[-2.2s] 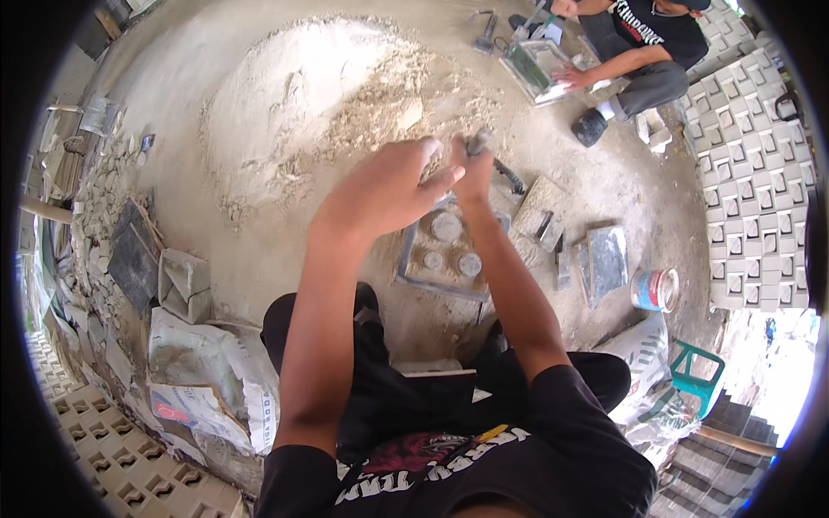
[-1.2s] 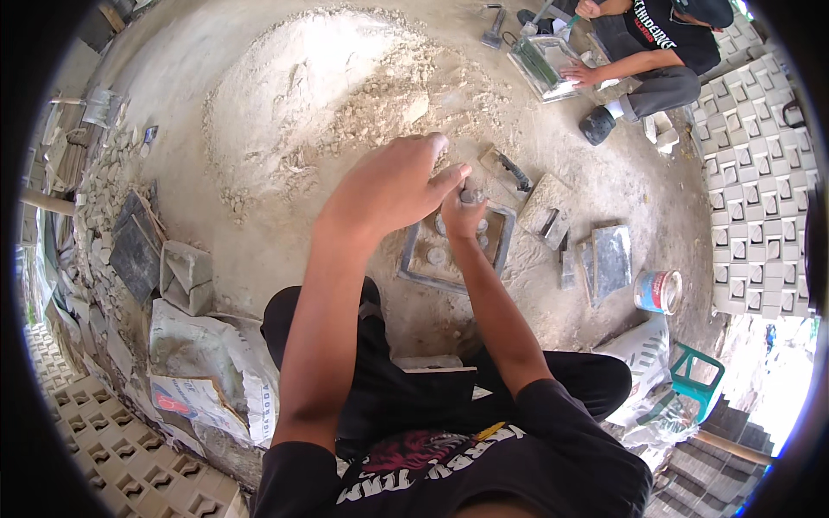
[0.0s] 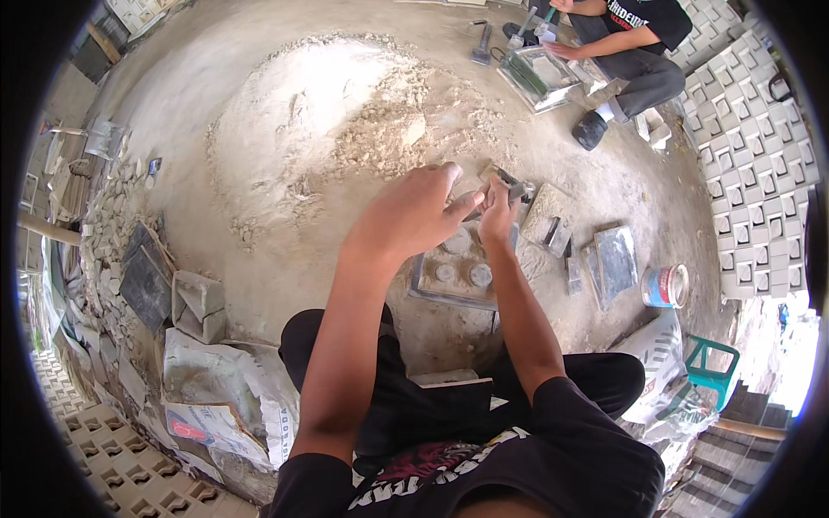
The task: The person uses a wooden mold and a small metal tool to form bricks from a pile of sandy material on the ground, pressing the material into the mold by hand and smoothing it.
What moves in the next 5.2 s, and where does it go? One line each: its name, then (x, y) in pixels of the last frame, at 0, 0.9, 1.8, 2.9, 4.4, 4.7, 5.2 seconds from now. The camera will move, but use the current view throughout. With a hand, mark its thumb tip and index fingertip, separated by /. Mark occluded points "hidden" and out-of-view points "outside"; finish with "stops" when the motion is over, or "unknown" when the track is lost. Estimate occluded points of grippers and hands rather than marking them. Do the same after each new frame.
metal tamper with flat head: (512, 194) (484, 191) (480, 195) (455, 264) (481, 262) (471, 256) (459, 276)
left hand: (478, 201)/(451, 179) (488, 202)/(462, 188) (480, 183)/(458, 165) (486, 201)/(460, 188) (507, 206)/(481, 188) (513, 209)/(486, 190) (513, 212)/(487, 181)
right hand: (494, 177)/(494, 196) (458, 188)/(455, 192) (457, 185)/(455, 191) (430, 260)/(436, 274) (470, 245)/(466, 268) (441, 252)/(444, 271) (436, 262)/(440, 285)

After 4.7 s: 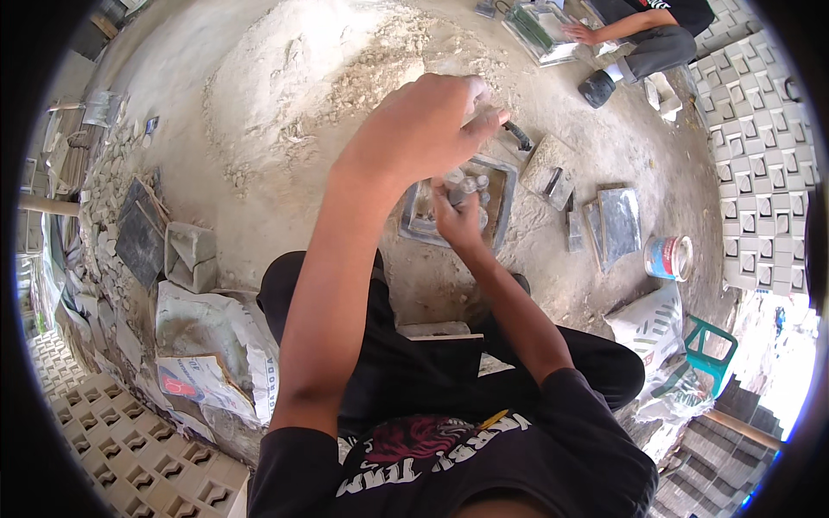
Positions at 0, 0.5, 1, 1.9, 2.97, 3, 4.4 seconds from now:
metal tamper with flat head: (462, 190) (449, 211) (477, 206) (513, 218) (522, 235) (521, 236) (548, 201)
left hand: (499, 121)/(473, 107) (500, 124)/(474, 98) (504, 130)/(477, 106) (538, 151)/(512, 125) (542, 148)/(514, 123) (540, 146)/(512, 120) (535, 146)/(511, 129)
right hand: (430, 185)/(433, 206) (424, 195)/(429, 221) (450, 194)/(452, 218) (488, 210)/(495, 237) (530, 213)/(527, 238) (531, 211)/(527, 236) (538, 181)/(532, 200)

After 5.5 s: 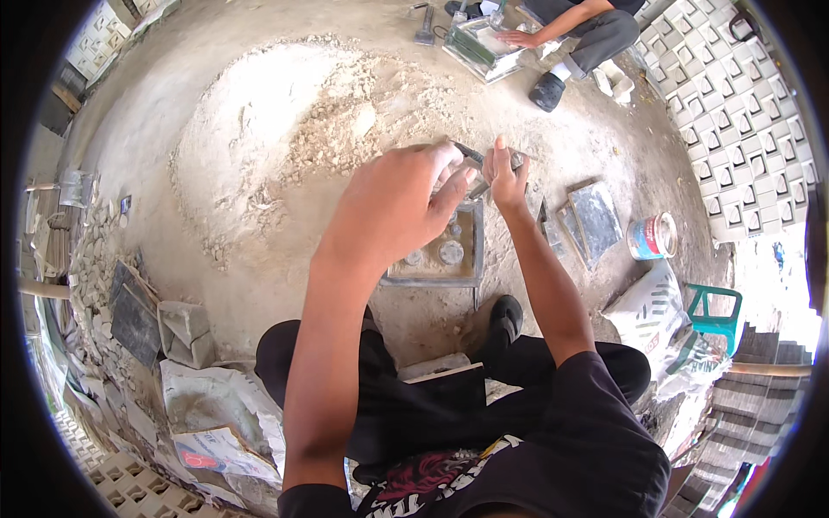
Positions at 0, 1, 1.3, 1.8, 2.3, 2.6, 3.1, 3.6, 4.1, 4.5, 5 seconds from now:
metal tamper with flat head: (492, 177) (493, 194) (493, 188) (484, 186) (455, 168) (452, 160) (483, 184) (525, 188) (510, 219) (491, 214) (491, 214)
wide rectangular float with dark handle: (516, 177) (516, 177) (516, 177) (516, 177) (516, 177) (516, 177) (516, 177) (516, 177) (516, 177) (517, 189) (522, 137)
left hand: (463, 179)/(450, 171) (468, 195)/(455, 182) (465, 200)/(450, 182) (440, 199)/(423, 184) (435, 194)/(420, 180) (432, 199)/(417, 182) (464, 179)/(444, 168) (476, 174)/(468, 161) (412, 193)/(393, 179) (386, 192)/(362, 191) (389, 196)/(369, 196)
right hand: (498, 139)/(496, 163) (521, 170)/(510, 187) (520, 162)/(512, 179) (485, 156)/(475, 174) (442, 154)/(440, 173) (435, 141)/(436, 164) (467, 154)/(461, 175) (534, 127)/(528, 160) (490, 182)/(496, 191) (514, 196)/(530, 204) (521, 131)/(525, 145)

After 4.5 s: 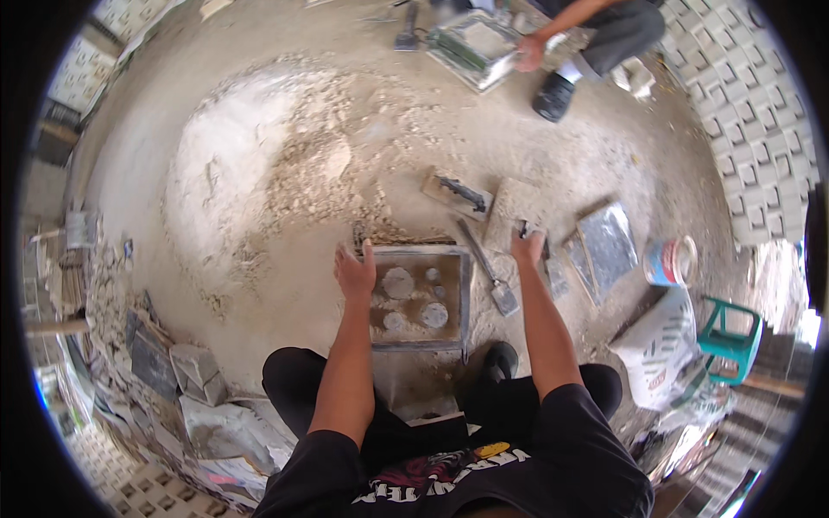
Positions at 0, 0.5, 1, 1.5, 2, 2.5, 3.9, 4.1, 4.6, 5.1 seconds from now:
wide rectangular float with dark handle: (517, 219) (515, 167) (348, 176) (407, 187) (376, 187) (400, 197) (405, 304) (399, 314) (473, 303) (476, 290)
left hand: (366, 244)/(342, 242) (370, 249)/(350, 247) (371, 252)/(352, 248) (374, 252)/(356, 249) (376, 251)/(357, 249) (375, 250)/(357, 250) (351, 267)/(372, 266) (343, 271)/(365, 270) (399, 324)/(381, 298) (387, 333)/(369, 309)
right hand: (513, 227)/(532, 233) (515, 162)/(522, 175) (350, 177)/(364, 176) (398, 188)/(415, 184) (364, 183)/(381, 182) (391, 194)/(403, 186) (400, 298)/(420, 280) (389, 306)/(410, 288) (456, 291)/(478, 281) (453, 272)/(471, 268)

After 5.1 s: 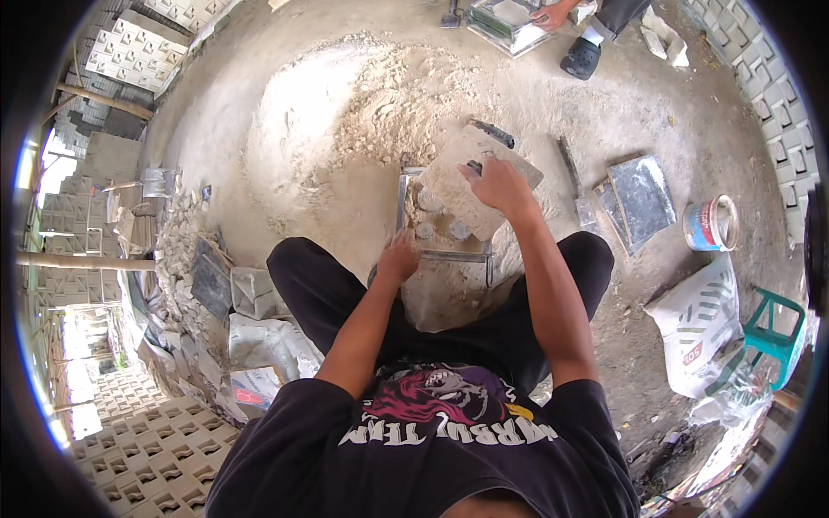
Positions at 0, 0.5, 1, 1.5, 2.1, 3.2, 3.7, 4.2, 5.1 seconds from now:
wide rectangular float with dark handle: (479, 180) (494, 171) (476, 177) (484, 177) (470, 168) (440, 138) (449, 144) (451, 224) (449, 206)
left hand: (423, 251)/(411, 230) (423, 212)/(411, 197) (418, 205)/(409, 186) (424, 258)/(413, 235) (428, 187)/(412, 170) (424, 177)/(406, 164) (411, 175)/(404, 177) (401, 188)/(411, 188) (408, 178)/(419, 177)
right hand: (463, 169)/(486, 175) (476, 157)/(499, 168) (461, 165)/(480, 170) (471, 165)/(491, 169) (468, 157)/(485, 166) (430, 135)/(446, 136) (448, 134)/(467, 149) (454, 215)/(453, 229) (463, 185)/(459, 193)

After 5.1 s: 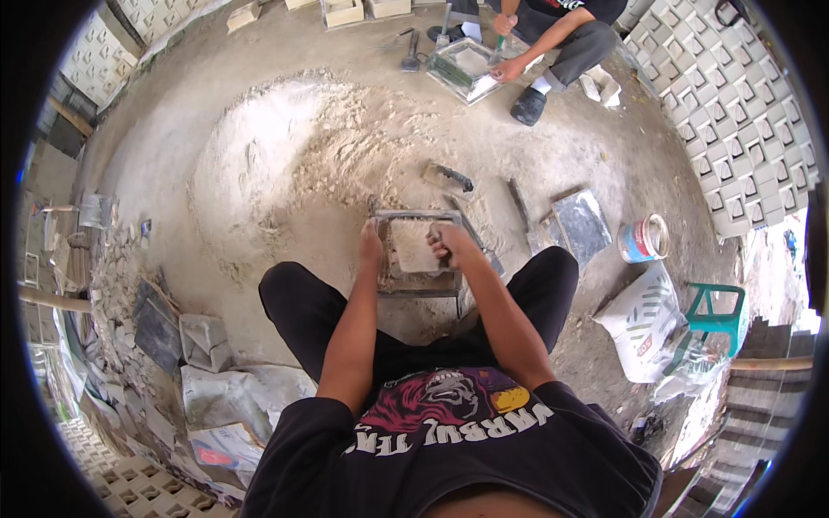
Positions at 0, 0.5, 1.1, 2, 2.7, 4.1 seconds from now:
wide rectangular float with dark handle: (421, 246) (450, 163) (389, 173) (425, 249) (446, 234) (499, 206)
left hand: (372, 220)/(378, 218) (377, 210)/(362, 208) (379, 220)/(364, 213) (369, 212)/(368, 213) (384, 226)/(379, 226) (420, 240)/(409, 225)
right hand: (433, 225)/(431, 233) (441, 151)/(459, 161) (373, 169)/(387, 171) (433, 232)/(437, 252) (453, 207)/(451, 226) (512, 182)/(507, 205)

